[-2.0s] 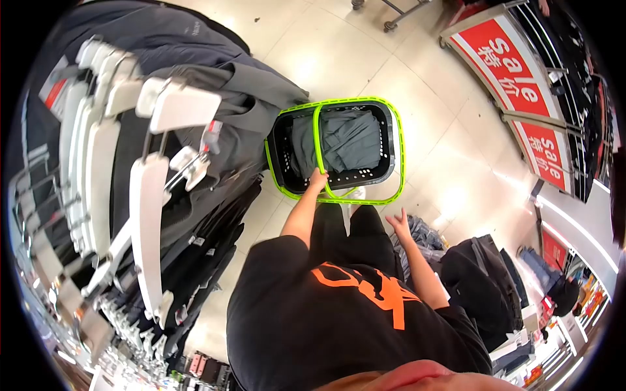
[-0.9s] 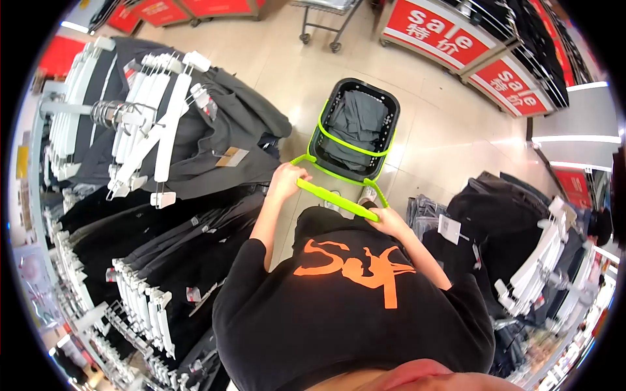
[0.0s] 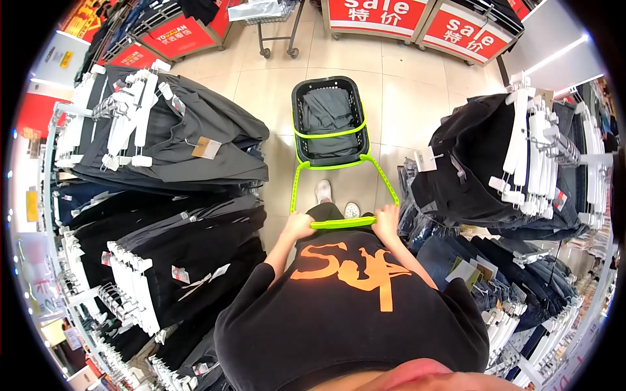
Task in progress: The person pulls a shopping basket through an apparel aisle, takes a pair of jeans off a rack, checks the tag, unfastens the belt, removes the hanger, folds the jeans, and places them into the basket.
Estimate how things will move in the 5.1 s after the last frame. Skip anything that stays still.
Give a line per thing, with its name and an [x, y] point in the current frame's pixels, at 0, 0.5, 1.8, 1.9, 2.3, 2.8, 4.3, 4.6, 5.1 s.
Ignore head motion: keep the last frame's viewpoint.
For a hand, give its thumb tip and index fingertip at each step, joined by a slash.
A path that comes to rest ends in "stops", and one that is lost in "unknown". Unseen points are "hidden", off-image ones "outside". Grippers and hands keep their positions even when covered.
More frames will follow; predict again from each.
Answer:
black shopping basket with green handles: [329, 121] [350, 147] [325, 115] [325, 118] [333, 136] [341, 143] [299, 55] [287, 50] [274, 48]
left hand: [315, 228]/[310, 227] [370, 245]/[362, 242] [328, 165]/[324, 165] [328, 167]/[324, 166] [345, 197]/[339, 195] [363, 233]/[357, 231] [313, 96]/[310, 101] [282, 87]/[280, 87] [277, 92]/[276, 93]
right hand: [378, 222]/[378, 215] [412, 207]/[420, 199] [371, 126]/[372, 129] [372, 127]/[372, 131] [389, 154]/[388, 158] [417, 179]/[422, 184] [339, 45]/[343, 45] [323, 42]/[328, 43] [317, 40]/[318, 40]

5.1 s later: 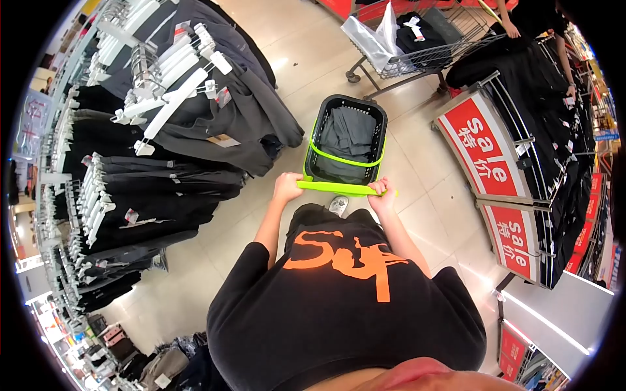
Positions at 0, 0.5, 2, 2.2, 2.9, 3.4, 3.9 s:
black shopping basket with green handles: [346, 141] [362, 161] [340, 63] [332, 50] [303, 6] outside outside
left hand: [303, 184]/[301, 183] [331, 224]/[330, 223] [320, 94]/[317, 94] [309, 69]/[307, 69] [295, 9]/[291, 11] outside outside
right hand: [383, 178]/[385, 179] [404, 204]/[405, 199] [377, 68]/[378, 66] [365, 49]/[366, 47] outside outside outside

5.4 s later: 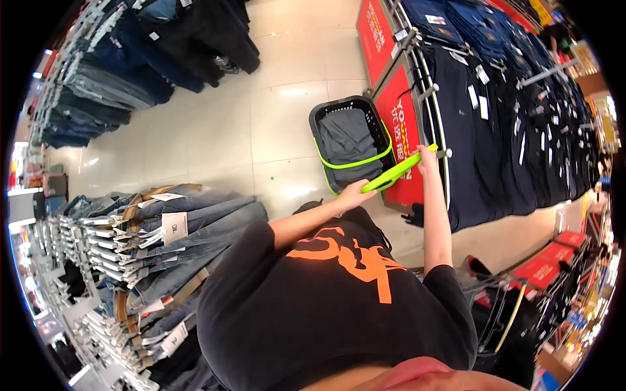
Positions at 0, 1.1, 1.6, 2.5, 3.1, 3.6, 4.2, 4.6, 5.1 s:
black shopping basket with green handles: [352, 144] [312, 60] [302, 33] [316, 37] [322, 72] [314, 61] [276, 23] [242, 31] [210, 49]
left hand: [376, 192]/[370, 188] [324, 67]/[319, 71] [331, 51]/[326, 53] [332, 103]/[331, 103] [327, 122]/[327, 123] [366, 83]/[359, 88] [328, 6]/[329, 12] [281, 5]/[279, 12] [222, 30]/[222, 35]
right hand: [417, 145]/[418, 146] [363, 42]/[364, 43] [368, 27]/[370, 28] [381, 81]/[378, 82] [388, 95]/[392, 94] [374, 38]/[378, 37] outside outside [212, 17]/[213, 16]

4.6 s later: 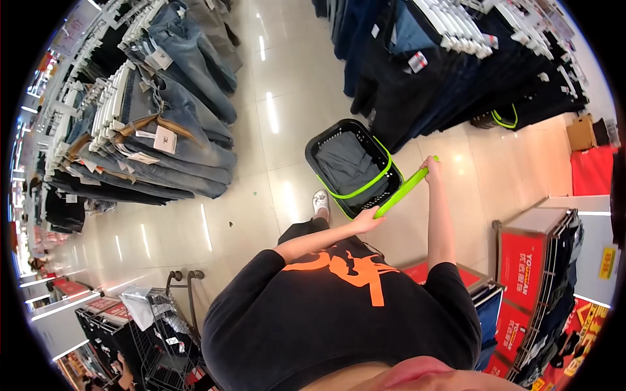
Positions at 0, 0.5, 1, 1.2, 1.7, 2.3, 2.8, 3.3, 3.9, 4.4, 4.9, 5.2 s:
black shopping basket with green handles: [353, 166] [332, 133] [309, 102] [303, 89] [292, 67] [275, 50] [256, 33] [250, 13] outside outside outside outside
left hand: [385, 218]/[379, 214] [345, 143]/[341, 143] [318, 112]/[315, 112] [309, 106]/[306, 107] [296, 110]/[296, 111] [270, 103]/[270, 99] [229, 75]/[229, 73] [225, 38]/[224, 37] [222, 12]/[222, 11] outside [231, 0]/[230, 1] [221, 21]/[222, 23]
right hand: [427, 157]/[426, 159] [393, 108]/[393, 109] [371, 80]/[372, 81] [365, 76]/[366, 76] [355, 82]/[357, 84] [329, 82]/[325, 88] [285, 64]/[284, 70] [271, 22]/[272, 24] [263, 0]/[263, 2] outside outside outside

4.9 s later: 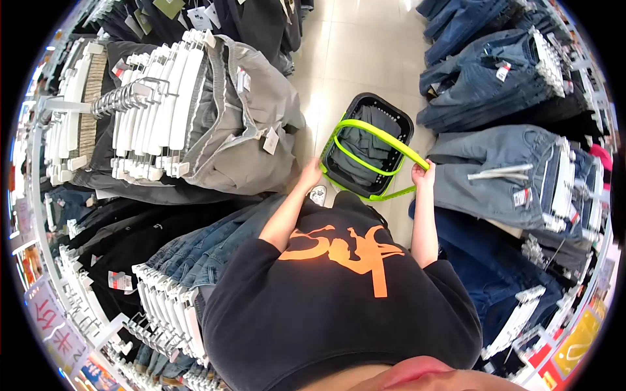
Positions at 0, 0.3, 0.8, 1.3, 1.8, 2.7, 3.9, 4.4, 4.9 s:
black shopping basket with green handles: [367, 147] [370, 135] [319, 279] stops
blue jeans with tan belt: [238, 336] [238, 336] [238, 336] [238, 336] [238, 336] [238, 336] [240, 350] [249, 358] [245, 357]
left hand: [321, 168]/[319, 160] [294, 211]/[294, 212] [343, 166]/[342, 161] [318, 212]/[318, 207] [334, 287]/[333, 284] [368, 318]/[372, 315] [239, 381]/[233, 379] [249, 390]/[247, 387] outside/[251, 390]
right hand: [429, 161]/[426, 160] [435, 127]/[430, 124] [411, 128]/[405, 127] [366, 179]/[363, 176] [333, 197]/[333, 194] [286, 327]/[284, 329] [243, 385]/[235, 384] [250, 386]/[242, 387] [253, 386]/[244, 386]

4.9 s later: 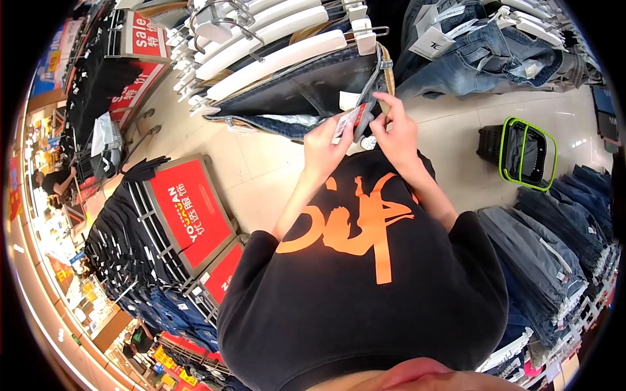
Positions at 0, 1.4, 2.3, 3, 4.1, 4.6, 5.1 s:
left hand: [349, 123]/[343, 121] [360, 118]/[357, 102] [352, 132]/[340, 122] [344, 134]/[340, 116] [353, 134]/[355, 116] [352, 134]/[354, 112] [357, 144]/[357, 119]
right hand: [378, 119]/[379, 96] [370, 120]/[365, 117] [365, 118]/[358, 111] [351, 127]/[360, 119] [363, 127]/[369, 119] [360, 141]/[370, 140] [366, 142]/[365, 130]

